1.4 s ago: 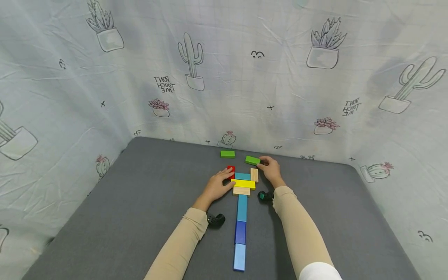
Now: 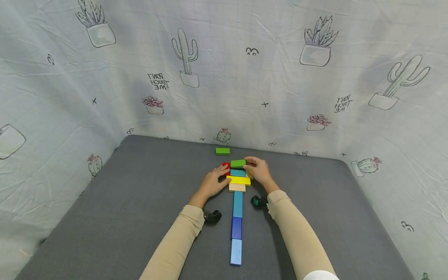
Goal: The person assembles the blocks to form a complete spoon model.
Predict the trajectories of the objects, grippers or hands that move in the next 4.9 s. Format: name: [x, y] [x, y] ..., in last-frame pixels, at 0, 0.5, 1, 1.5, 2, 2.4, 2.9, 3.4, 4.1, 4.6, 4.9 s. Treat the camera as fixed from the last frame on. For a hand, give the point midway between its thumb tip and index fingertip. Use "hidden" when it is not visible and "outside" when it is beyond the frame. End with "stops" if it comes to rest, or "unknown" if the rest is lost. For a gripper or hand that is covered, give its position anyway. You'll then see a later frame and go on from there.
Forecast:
right hand: [242, 163] [241, 165] [242, 166] [243, 164] [241, 158] [237, 154] [233, 151] [230, 150] [226, 150] stops

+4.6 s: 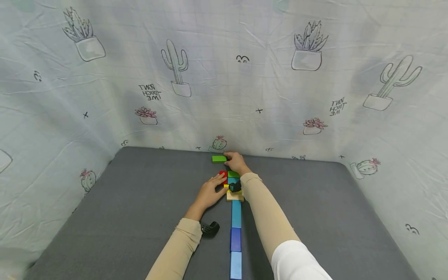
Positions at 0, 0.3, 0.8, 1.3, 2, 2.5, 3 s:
green rectangular block: [219, 159] [219, 159] [219, 158] [222, 155] [233, 162] [235, 167] [236, 169]
right hand: [221, 158] [221, 159] [222, 159] [226, 155] [237, 161] [238, 166] [239, 168]

